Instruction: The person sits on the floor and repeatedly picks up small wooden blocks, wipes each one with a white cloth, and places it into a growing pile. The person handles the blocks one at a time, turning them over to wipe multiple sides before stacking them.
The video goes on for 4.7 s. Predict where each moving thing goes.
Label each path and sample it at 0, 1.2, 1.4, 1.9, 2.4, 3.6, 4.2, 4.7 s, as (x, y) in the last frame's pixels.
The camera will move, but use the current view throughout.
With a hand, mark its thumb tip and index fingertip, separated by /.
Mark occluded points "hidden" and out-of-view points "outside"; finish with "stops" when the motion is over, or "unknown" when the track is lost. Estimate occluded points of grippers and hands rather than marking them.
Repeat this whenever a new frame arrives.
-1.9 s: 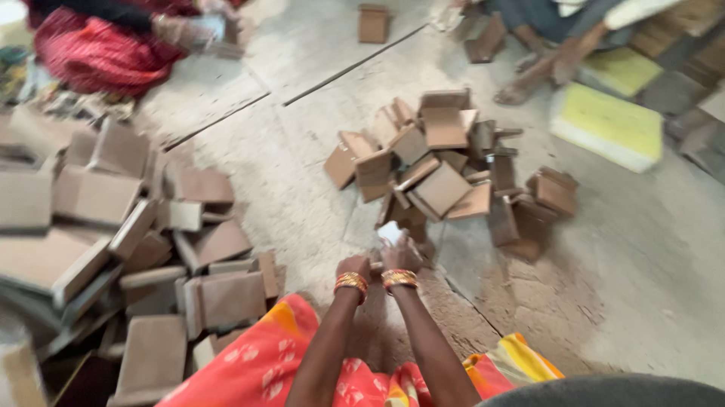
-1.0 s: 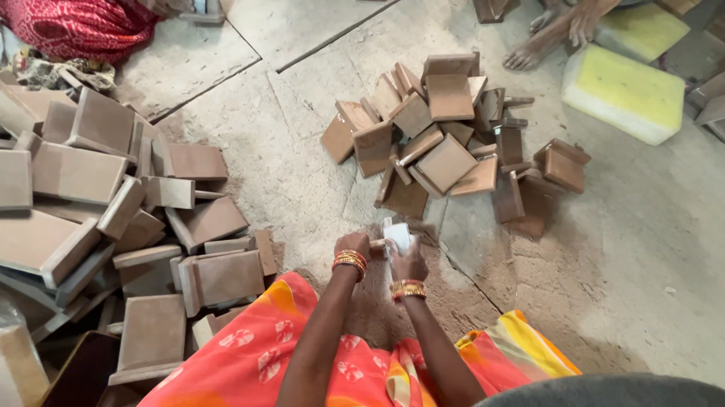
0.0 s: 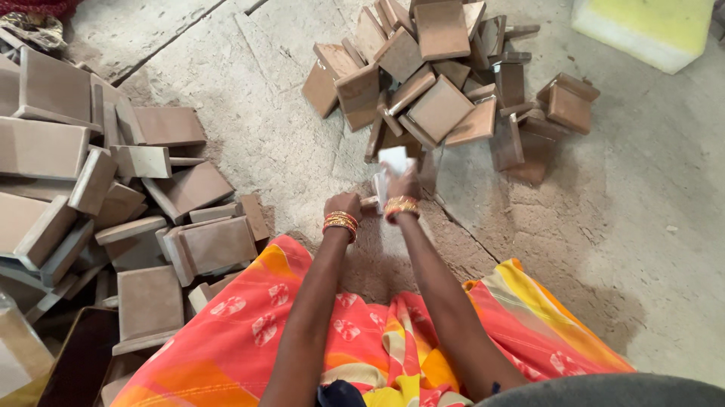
T-shaped wooden block: (369, 202) (369, 202) (371, 200) (371, 201) (370, 203) (370, 230) (390, 210) (383, 203)
small white cloth: (393, 162) (387, 162) (393, 186) (394, 186) (404, 213) (391, 191) (408, 233) (386, 187)
left hand: (355, 208)/(354, 207) (356, 208)/(354, 206) (357, 207)/(355, 205) (356, 203)/(357, 203) (357, 210)/(356, 208) (365, 258)/(367, 205) (385, 216)/(357, 186) (378, 210)/(368, 187)
right hand: (385, 163)/(403, 169) (381, 168)/(397, 167) (382, 189)/(407, 187) (385, 188)/(403, 188) (395, 211)/(405, 205) (382, 191)/(397, 189) (397, 229)/(416, 224) (379, 193)/(404, 181)

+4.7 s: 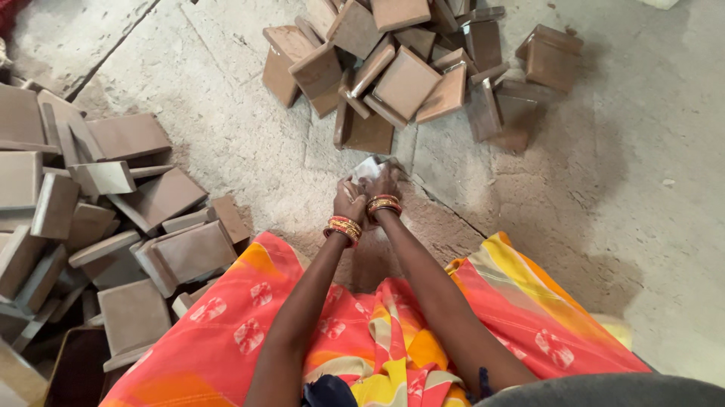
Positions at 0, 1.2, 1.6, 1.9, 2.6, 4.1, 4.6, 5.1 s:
T-shaped wooden block: (366, 187) (375, 192) (377, 186) (378, 191) stops
small white cloth: (368, 170) (392, 174) (382, 170) (388, 196) (396, 201) (389, 216) (396, 209) (389, 209)
left hand: (361, 195)/(349, 172) (368, 185)/(359, 180) (369, 182)/(363, 182) (369, 188)/(362, 186) (371, 183)/(364, 183) stops
right hand: (361, 177)/(387, 160) (382, 180)/(410, 172) (372, 176)/(395, 172) (374, 201)/(397, 192) (384, 196)/(411, 189) (383, 214)/(405, 204) (386, 214)/(407, 210) (380, 207)/(404, 200)

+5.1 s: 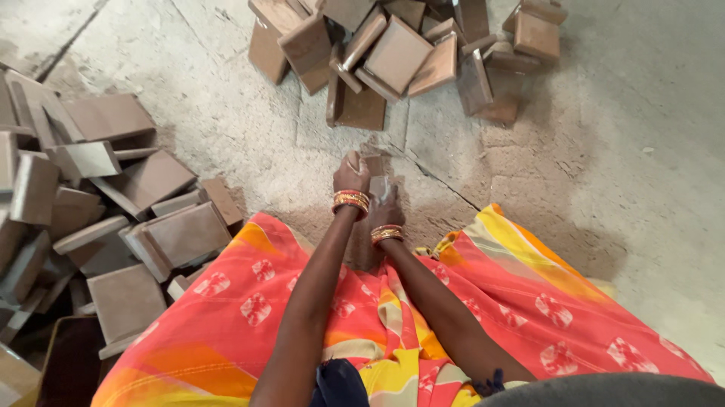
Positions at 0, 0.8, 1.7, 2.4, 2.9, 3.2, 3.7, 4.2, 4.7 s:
T-shaped wooden block: (375, 170) (372, 157) (367, 176) (356, 177) (358, 176) (358, 172) (332, 176) (360, 177) (342, 180)
small white cloth: (382, 189) (381, 145) (388, 191) (379, 183) (380, 189) (370, 144) (393, 181) (406, 183) (343, 157)
left hand: (364, 160)/(356, 158) (362, 151)/(357, 154) (356, 158)/(351, 158) (351, 161)/(347, 159) (352, 158)/(346, 157) (353, 157)/(347, 154) (310, 163)/(310, 176) (363, 166)/(354, 173) (332, 171)/(320, 172)
right hand: (372, 187)/(396, 179) (374, 151)/(389, 148) (378, 186)/(394, 186) (371, 186)/(390, 176) (371, 189)/(391, 180) (363, 148)/(387, 137) (388, 188)/(405, 166) (398, 172)/(396, 160) (353, 175)/(334, 151)

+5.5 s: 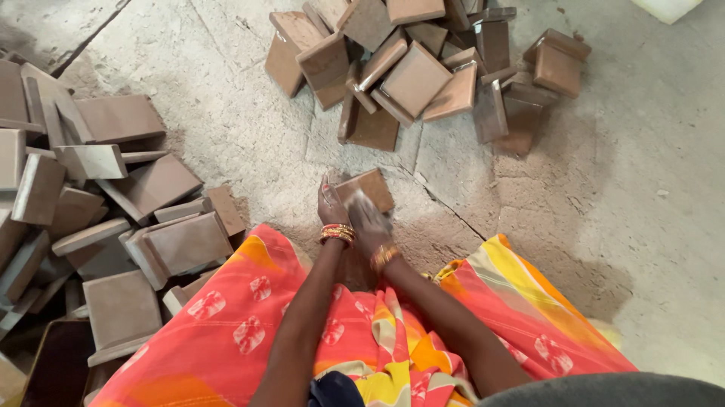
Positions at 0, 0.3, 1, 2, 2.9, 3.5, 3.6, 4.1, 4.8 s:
small white cloth: (359, 202) (362, 183) (373, 210) (353, 188) (368, 172) (372, 174) (362, 178) (368, 217) (374, 174)
left hand: (325, 182)/(325, 172) (328, 186)/(333, 181) (328, 182)/(333, 177) (328, 173)/(331, 170) (343, 170)/(332, 171) (338, 180)/(329, 175) stops
right hand: (352, 224)/(349, 194) (372, 194)/(355, 166) (377, 222)/(375, 197) (348, 209)/(345, 185) (372, 187)/(363, 164) (374, 189)/(365, 164) (362, 197)/(356, 173) (381, 221)/(380, 195) (381, 185)/(366, 163)

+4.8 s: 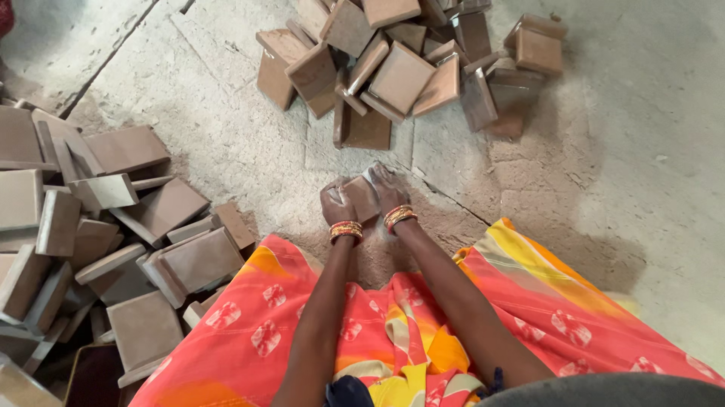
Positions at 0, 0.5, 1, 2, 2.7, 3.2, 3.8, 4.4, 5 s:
small white cloth: (374, 175) (372, 170) (360, 186) (369, 167) (369, 171) (338, 200) (351, 222) (368, 172) (398, 160)
left hand: (341, 187)/(333, 184) (336, 184)/(332, 184) (362, 211)/(344, 198) (366, 218)/(350, 193) (372, 214)/(333, 179) (359, 197)/(344, 177) (350, 187)/(347, 171) (372, 210)/(337, 176) (374, 212)/(343, 177)
right hand: (382, 185)/(365, 165) (372, 191)/(360, 168) (361, 202)/(351, 180) (378, 185)/(375, 165) (389, 188)/(361, 173) (345, 222)/(338, 200) (359, 243)/(349, 220) (386, 190)/(368, 165) (400, 164)/(391, 140)

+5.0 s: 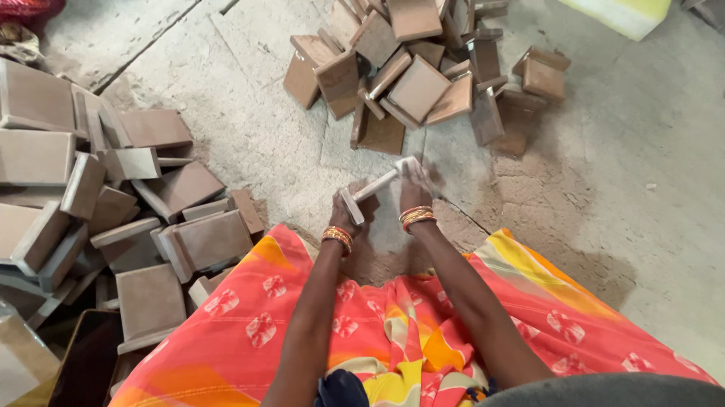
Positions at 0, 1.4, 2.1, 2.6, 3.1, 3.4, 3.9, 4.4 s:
T-shaped wooden block: (372, 190) (371, 173) (383, 173) (385, 176) (383, 177) (384, 171) (376, 173) (384, 160)
small white cloth: (407, 167) (357, 183) (392, 153) (394, 155) (389, 158) (380, 170) (381, 156) (382, 169)
left hand: (378, 216)/(352, 179) (383, 176)/(379, 172) (386, 182)/(386, 171) (387, 182)/(386, 167) (388, 186)/(385, 173) (389, 177)/(385, 155) (382, 173)/(383, 164) (385, 157)/(387, 148)
right hand: (408, 172)/(402, 148) (372, 198)/(355, 182) (405, 168)/(388, 152) (410, 168)/(393, 154) (408, 165)/(385, 157) (391, 185)/(375, 166) (395, 172)/(379, 156) (393, 181)/(387, 161)

